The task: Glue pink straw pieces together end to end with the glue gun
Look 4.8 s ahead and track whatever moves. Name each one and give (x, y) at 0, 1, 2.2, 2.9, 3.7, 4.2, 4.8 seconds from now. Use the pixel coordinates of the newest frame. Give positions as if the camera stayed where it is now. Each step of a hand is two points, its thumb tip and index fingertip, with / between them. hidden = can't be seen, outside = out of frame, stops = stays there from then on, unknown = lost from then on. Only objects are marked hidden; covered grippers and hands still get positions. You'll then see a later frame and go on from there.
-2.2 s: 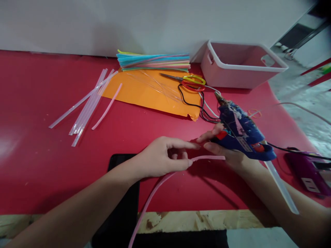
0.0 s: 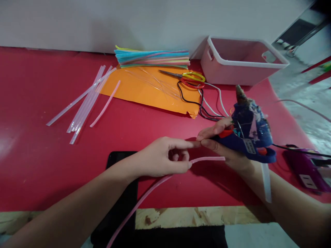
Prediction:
long pink straw strip: (158, 183) (154, 171) (153, 165) stops
blue hot glue gun: (248, 132) hidden (222, 151) (224, 151) (226, 149) (224, 152) (225, 149)
left hand: (194, 168)/(197, 164) (179, 127)/(171, 121) (180, 133)/(163, 130) (179, 135)/(158, 132) stops

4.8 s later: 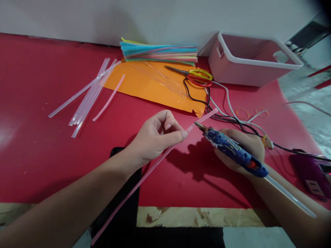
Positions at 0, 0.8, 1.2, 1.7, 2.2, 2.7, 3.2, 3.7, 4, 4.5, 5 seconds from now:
blue hot glue gun: (234, 149) (236, 147) (239, 145) (242, 143) (239, 147) (236, 150) (242, 144) (243, 150) (232, 155) stops
left hand: (188, 134)/(164, 130) (188, 134)/(164, 130) (188, 135)/(164, 131) (187, 135)/(164, 130) (187, 135)/(165, 131) (188, 135)/(165, 132) (188, 136)/(165, 131) (187, 133)/(167, 132) (186, 131)/(170, 136) (195, 133)/(172, 133) (191, 134)/(167, 129)
right hand: (212, 148)/(215, 144) (215, 145)/(218, 142) (216, 142)/(220, 142) (217, 141)/(222, 139) unknown

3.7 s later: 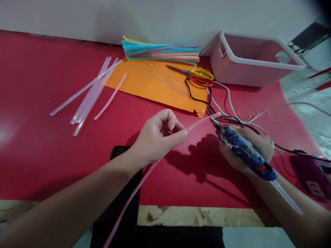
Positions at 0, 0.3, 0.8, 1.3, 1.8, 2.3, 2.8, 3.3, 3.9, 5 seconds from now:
long pink straw strip: (156, 163) (157, 156) (161, 163) (161, 163) (160, 160) (160, 158) (159, 157) (159, 156) (157, 156) (155, 158)
blue hot glue gun: (245, 150) (234, 155) (232, 155) (233, 155) (234, 155) (234, 154) (233, 152) (238, 154) (230, 149) (231, 145)
left hand: (189, 132)/(169, 131) (188, 131)/(172, 135) (197, 133)/(174, 132) (193, 134)/(170, 128) (192, 136)/(169, 129) (194, 135)/(169, 129) (193, 135)/(168, 128) (192, 134)/(167, 128) (189, 131)/(166, 126) (187, 131)/(165, 126)
right hand: (216, 144)/(221, 143) (215, 146)/(214, 144) (220, 145)/(212, 145) (216, 147)/(213, 146) (218, 145)/(215, 145) (218, 145)/(217, 144) (218, 144)/(218, 144) (219, 145)/(219, 145) (214, 144)/(215, 142) (215, 143)/(217, 138)

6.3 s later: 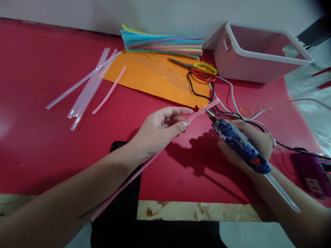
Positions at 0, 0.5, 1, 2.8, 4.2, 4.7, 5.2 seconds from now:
long pink straw strip: (156, 156) (157, 156) (154, 156) (146, 153) (145, 164) stops
blue hot glue gun: (241, 143) (230, 147) (233, 150) (248, 153) (229, 147) (233, 145) (235, 144)
left hand: (190, 125)/(191, 114) (196, 124)/(190, 122) (193, 126)/(189, 125) (184, 124)/(190, 123) (182, 126)/(177, 135) (183, 127)/(177, 136) (184, 128)/(175, 136)
right hand: (219, 138)/(222, 137) (215, 138)/(217, 140) (214, 142)/(215, 140) (222, 140)/(223, 141) (216, 138)/(216, 139) (219, 137)/(219, 138) (219, 137)/(219, 137)

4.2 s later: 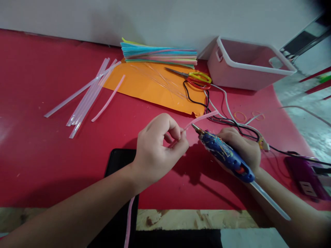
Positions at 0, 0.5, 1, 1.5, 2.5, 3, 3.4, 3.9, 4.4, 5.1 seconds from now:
long pink straw strip: (145, 172) (145, 173) (145, 173) (145, 173) (164, 166) (160, 168) (158, 169) (159, 168) (158, 168) (156, 167)
blue hot glue gun: (226, 154) (228, 152) (230, 151) (234, 150) (240, 149) (231, 154) (233, 151) (236, 146) (241, 142) (233, 149)
left hand: (180, 134)/(175, 144) (181, 135)/(175, 145) (182, 136)/(174, 145) (181, 136)/(173, 145) (182, 135)/(168, 132) (190, 136)/(168, 132) (190, 138)/(168, 133) (190, 137)/(169, 133) (190, 133)/(174, 131) (191, 132)/(189, 118)

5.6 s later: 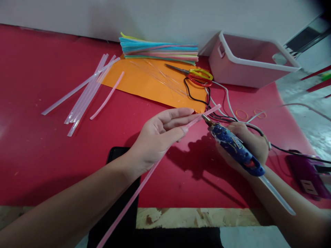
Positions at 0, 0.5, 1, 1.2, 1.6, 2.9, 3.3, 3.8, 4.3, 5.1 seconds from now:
long pink straw strip: (156, 165) (156, 166) (155, 166) (155, 166) (155, 166) (154, 167) (153, 167) (152, 168) (152, 167) (148, 178)
blue hot glue gun: (236, 146) (237, 145) (238, 144) (239, 143) (240, 141) (227, 145) (230, 143) (233, 142) (235, 138) (207, 149)
left hand: (190, 131)/(192, 115) (190, 130)/(193, 115) (190, 131)/(191, 115) (190, 130)/(190, 116) (189, 129)/(189, 116) (187, 129)/(181, 114) (186, 128)/(181, 116) (187, 129)/(181, 117) (186, 129)/(179, 117) (194, 136)/(188, 127)
right hand: (216, 140)/(220, 141) (218, 139)/(222, 139) (218, 139)/(223, 138) (219, 138)/(224, 138) (219, 137)/(224, 139) (215, 140)/(217, 140) (216, 139)/(217, 137) (216, 139)/(219, 135) (217, 136)/(221, 134) (220, 142)/(208, 132)

